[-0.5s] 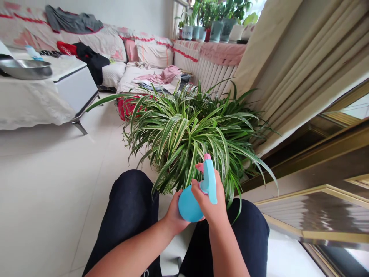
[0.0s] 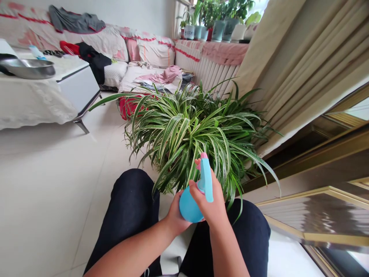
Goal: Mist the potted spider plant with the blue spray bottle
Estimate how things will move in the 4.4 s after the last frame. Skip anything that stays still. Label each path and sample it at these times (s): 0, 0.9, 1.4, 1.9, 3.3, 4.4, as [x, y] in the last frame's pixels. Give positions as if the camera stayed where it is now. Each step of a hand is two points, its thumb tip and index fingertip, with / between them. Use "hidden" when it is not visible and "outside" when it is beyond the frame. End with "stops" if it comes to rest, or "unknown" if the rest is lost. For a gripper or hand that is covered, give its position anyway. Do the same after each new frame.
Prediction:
blue spray bottle: [195, 198] [195, 199] [195, 199] [194, 199] [178, 180] [179, 180]
right hand: [192, 181]/[197, 159] [190, 182]/[193, 160] [192, 182]/[192, 166] [189, 182]/[189, 164] [175, 161]/[176, 155] [177, 163]/[179, 150]

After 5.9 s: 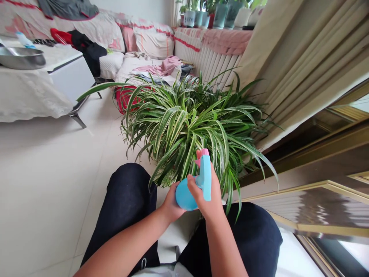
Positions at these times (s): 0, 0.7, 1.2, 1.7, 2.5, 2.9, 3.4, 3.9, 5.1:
blue spray bottle: [193, 188] [198, 190] [205, 192] [198, 191] [197, 192] [197, 192] [198, 193] [202, 196] [202, 193]
left hand: [184, 180]/[193, 183] [187, 181]/[201, 184] [188, 181]/[194, 191] [183, 181]/[190, 200] [185, 181]/[188, 199] [185, 184]/[188, 200] [186, 183]/[188, 198] [188, 181]/[188, 196] [191, 184]/[196, 192]
right hand: [190, 176]/[198, 151] [197, 176]/[205, 154] [205, 178]/[203, 163] [195, 179]/[195, 159] [194, 178]/[193, 159] [194, 178]/[194, 159] [197, 176]/[198, 162] [202, 175]/[208, 158] [204, 175]/[208, 162]

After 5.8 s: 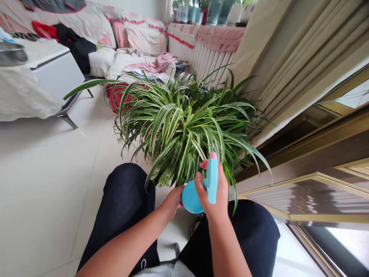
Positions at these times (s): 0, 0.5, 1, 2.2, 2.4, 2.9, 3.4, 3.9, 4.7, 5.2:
blue spray bottle: [198, 192] [199, 191] [194, 187] [193, 184] [190, 186] [190, 187] [193, 186] [193, 187] [195, 189] [195, 190]
left hand: [189, 184]/[194, 190] [185, 181]/[191, 188] [184, 176]/[191, 180] [180, 175]/[185, 180] [174, 172]/[178, 176] [178, 178]/[180, 186] [177, 178]/[186, 185] [179, 179]/[186, 186] [180, 179]/[186, 186] [182, 180]/[187, 188]

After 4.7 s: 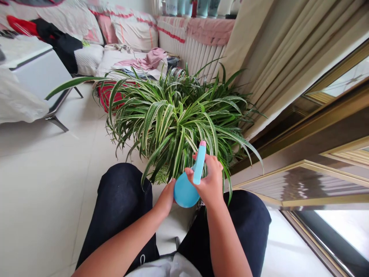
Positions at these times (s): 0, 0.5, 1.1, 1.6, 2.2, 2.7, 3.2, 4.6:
blue spray bottle: [190, 184] [191, 184] [188, 186] [184, 185] [188, 184] [192, 183] [195, 184] [204, 187]
left hand: [176, 175]/[182, 181] [178, 176]/[183, 184] [173, 178]/[183, 184] [174, 178]/[182, 182] [175, 174]/[181, 177] [178, 177]/[191, 179] [176, 175]/[191, 180] [182, 179]/[195, 182]
right hand: [187, 165]/[193, 158] [190, 169]/[191, 154] [188, 173]/[185, 163] [179, 181]/[175, 159] [191, 170]/[187, 164] [187, 173]/[194, 145] [191, 174]/[194, 156] [203, 172]/[217, 146]

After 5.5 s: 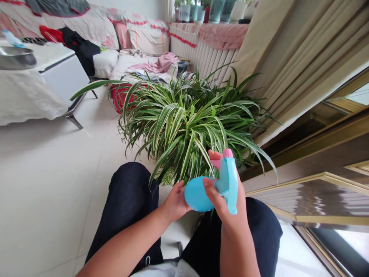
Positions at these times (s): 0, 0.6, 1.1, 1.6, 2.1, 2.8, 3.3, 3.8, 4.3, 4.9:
blue spray bottle: [208, 191] [214, 198] [212, 201] [206, 197] [206, 197] [205, 196] [202, 196] [195, 195] [197, 193] [205, 194]
right hand: [206, 177]/[219, 149] [208, 190]/[208, 169] [210, 190]/[212, 168] [208, 187]/[206, 166] [208, 185]/[206, 169] [207, 179]/[205, 167] [200, 184]/[208, 155] [188, 185]/[193, 163] [193, 181]/[198, 163] [205, 178]/[214, 161]

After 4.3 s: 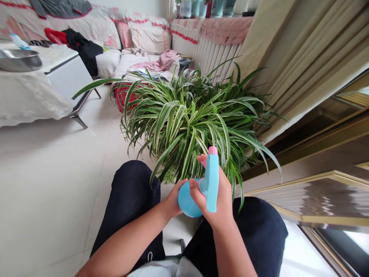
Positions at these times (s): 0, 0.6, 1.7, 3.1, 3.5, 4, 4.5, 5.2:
blue spray bottle: [198, 192] [206, 193] [208, 190] [206, 189] [206, 187] [208, 190] stops
left hand: [190, 180]/[202, 186] [187, 176]/[206, 186] [194, 182]/[211, 186] [192, 181]/[207, 184] stops
right hand: [193, 179]/[199, 161] [206, 176]/[215, 159] [206, 174]/[214, 155] [206, 173]/[207, 166] [203, 171]/[208, 152] [208, 171]/[209, 162] [203, 171]/[207, 152] [210, 170]/[211, 157]

